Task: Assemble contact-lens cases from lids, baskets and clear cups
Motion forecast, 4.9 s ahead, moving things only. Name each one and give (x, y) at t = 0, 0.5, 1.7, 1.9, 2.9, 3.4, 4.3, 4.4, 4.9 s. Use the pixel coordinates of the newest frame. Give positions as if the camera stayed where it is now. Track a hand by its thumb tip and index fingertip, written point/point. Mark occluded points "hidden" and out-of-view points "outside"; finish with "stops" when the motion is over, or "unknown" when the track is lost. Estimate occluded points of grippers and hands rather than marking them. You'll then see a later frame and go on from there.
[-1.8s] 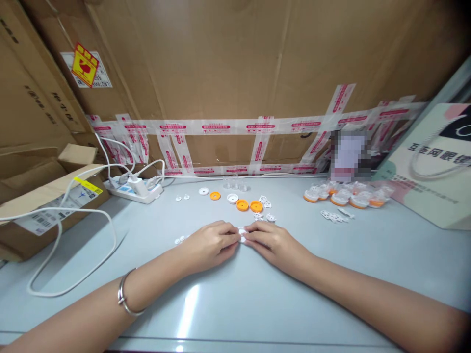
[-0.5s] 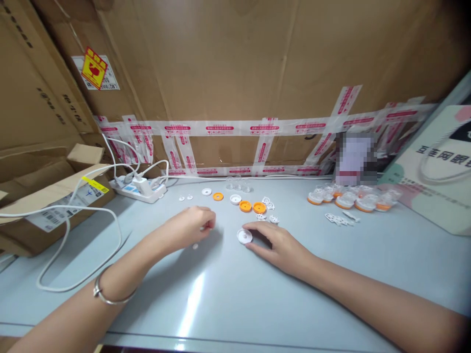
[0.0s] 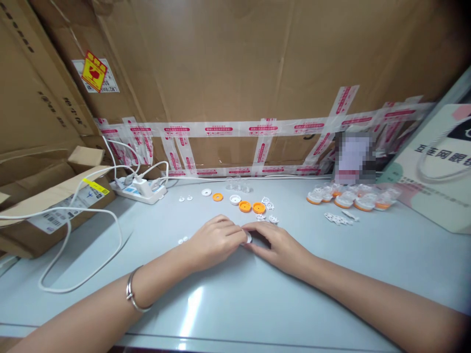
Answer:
left hand: (239, 239)/(243, 244) (202, 247)/(205, 239) (216, 234)/(222, 237) (242, 233)/(246, 235) (247, 247)/(244, 235) (247, 247)/(244, 235) (245, 247)/(246, 235) (245, 247)/(246, 235) (238, 220)/(244, 214)
right hand: (249, 243)/(241, 232) (249, 244)/(242, 234) (253, 237)/(249, 226) (252, 238)/(245, 233) (254, 239)/(247, 239) (255, 240)/(247, 241) (263, 208)/(259, 210) (263, 209)/(259, 211) (259, 211)/(259, 218)

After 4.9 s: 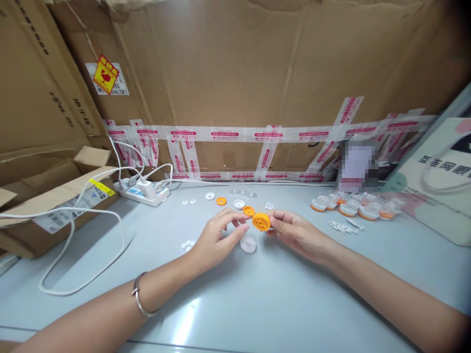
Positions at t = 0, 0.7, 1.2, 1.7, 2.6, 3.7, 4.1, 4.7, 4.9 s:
round translucent white cap: (248, 244) (248, 244) (246, 248) hidden hidden (256, 237) (258, 235) (257, 235) (256, 231)
orange lid: (261, 222) (255, 233) (246, 240) (245, 241) (245, 242) (254, 231) (254, 230) (251, 235) (251, 233)
left hand: (246, 226)/(252, 220) (249, 258)/(242, 233) (253, 253)/(244, 240) (252, 253)/(244, 240) (251, 255)/(244, 241) (256, 244)/(255, 225) (256, 241)/(256, 226) (249, 243)/(255, 233) (249, 241)/(256, 233)
right hand: (268, 218)/(267, 225) (258, 232)/(261, 237) (254, 245)/(251, 251) (254, 243)/(253, 250) (253, 248)/(248, 256) (261, 231)/(253, 230) (262, 232)/(255, 231) (260, 235)/(250, 232) (260, 232)/(250, 229)

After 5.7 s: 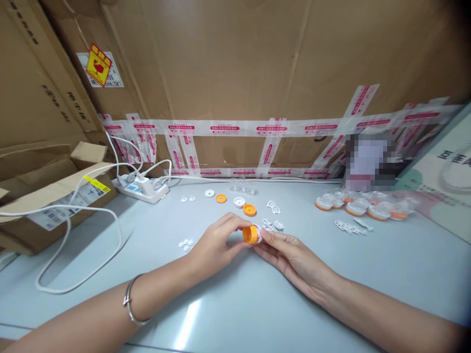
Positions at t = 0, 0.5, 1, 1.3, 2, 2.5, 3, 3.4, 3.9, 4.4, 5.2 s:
round translucent white cap: (258, 234) (259, 240) (254, 243) (253, 246) (253, 240) (256, 236) (255, 239) (250, 246) hidden hidden (246, 256)
orange lid: (250, 234) (253, 235) (249, 236) (252, 238) (253, 232) (253, 229) (251, 232) (245, 240) (244, 247) stops
white lens basket stem: hidden hidden hidden hidden hidden hidden hidden hidden (346, 226) (309, 210) (243, 223)
left hand: (249, 243)/(257, 230) (250, 244)/(261, 227) (255, 250)/(258, 231) (254, 252)/(262, 230) (250, 243)/(264, 225) (251, 238)/(256, 224) (253, 241)/(255, 225) (246, 250)/(250, 236) (248, 260)/(251, 238) (247, 247)/(249, 227) (244, 235)/(247, 218)
right hand: (262, 230)/(251, 229) (262, 231)/(254, 231) (261, 234)/(252, 235) (259, 237)/(251, 236) (261, 235)/(256, 228) (261, 235)/(255, 229) (260, 235)/(255, 232) (258, 242)/(248, 244) (346, 226)/(349, 219) (308, 214)/(313, 219) (280, 206)/(281, 204)

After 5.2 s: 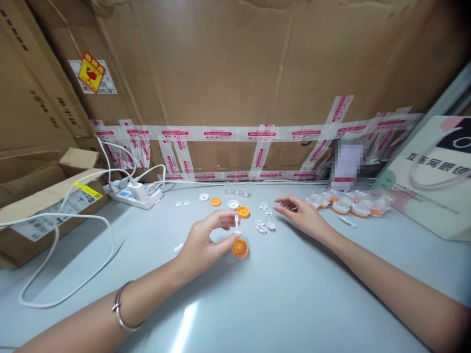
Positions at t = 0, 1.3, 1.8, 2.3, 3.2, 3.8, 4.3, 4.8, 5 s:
white lens basket stem: (237, 224) (250, 238) (251, 241) (254, 243) (243, 234) (243, 232) (249, 233) (243, 228) (249, 233)
white perforated basket cover: (269, 212) (254, 235) (253, 235) (256, 238) hidden hidden hidden hidden hidden
white perforated basket cover: (263, 206) (263, 206) (263, 206) (263, 206) (265, 210) (258, 214) (251, 231) (245, 228) (250, 232)
left hand: (238, 234)/(240, 219) (248, 245)/(255, 231) (250, 250)/(253, 237) (260, 257)/(257, 232) (246, 244)/(246, 230) (244, 241)/(246, 228) (248, 240)/(256, 222) (246, 236)/(249, 219) (254, 243)/(252, 226)
right hand: (272, 207)/(273, 204) (256, 229)/(247, 229) (251, 239)/(246, 234) (256, 239)/(247, 232) (264, 208)/(265, 210) (257, 215)/(259, 215) (248, 226)/(241, 223) (251, 235)/(250, 228) (252, 230)/(254, 225)

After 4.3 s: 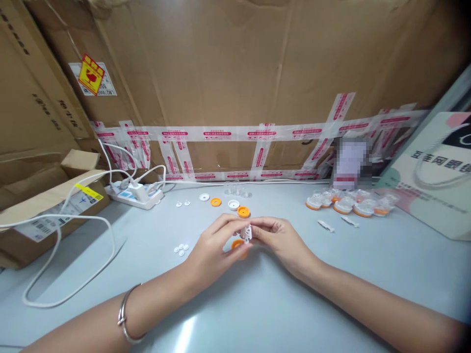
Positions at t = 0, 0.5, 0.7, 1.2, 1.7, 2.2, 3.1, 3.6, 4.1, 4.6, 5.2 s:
left hand: (246, 241)/(253, 223) (243, 237)/(246, 220) (251, 244)/(249, 227) (250, 242)/(251, 229) (251, 242)/(250, 228) (245, 239)/(250, 221) (248, 242)/(252, 225) (247, 251)/(249, 225) (244, 243)/(250, 229) stops
right hand: (245, 227)/(238, 224) (249, 236)/(248, 228) (249, 231)/(252, 226) (254, 230)/(252, 223) (253, 231)/(250, 221) (252, 228)/(245, 219) (249, 231)/(245, 225) (248, 231)/(246, 227) (247, 232)/(242, 227) (253, 226)/(248, 223) (250, 229)/(249, 231)

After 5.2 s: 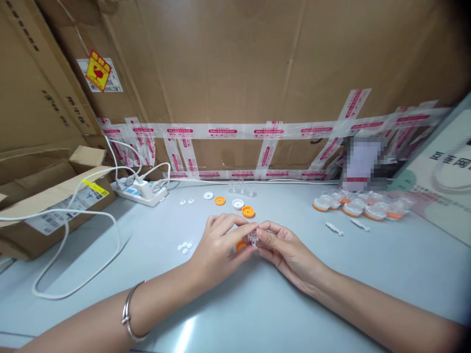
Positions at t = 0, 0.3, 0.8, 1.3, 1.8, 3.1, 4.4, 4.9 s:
white lens basket stem: (253, 238) (252, 240) (254, 240) (259, 240) (255, 238) (254, 237) (255, 230) (244, 244)
white perforated basket cover: (254, 237) (253, 239) (254, 237) (260, 240) (255, 235) (254, 234) (255, 228) (244, 242)
left hand: (252, 244)/(261, 227) (254, 245)/(259, 229) (255, 247)/(259, 231) (254, 247)/(257, 240) (252, 245)/(257, 230) (253, 244)/(256, 227) (249, 246)/(247, 224) (248, 265)/(240, 248)
right hand: (258, 231)/(256, 233) (256, 233)/(255, 236) (256, 237)/(261, 240) (257, 246)/(264, 237) (259, 236)/(262, 227) (259, 229)/(254, 222) (259, 227)/(253, 218) (247, 244)/(238, 239)

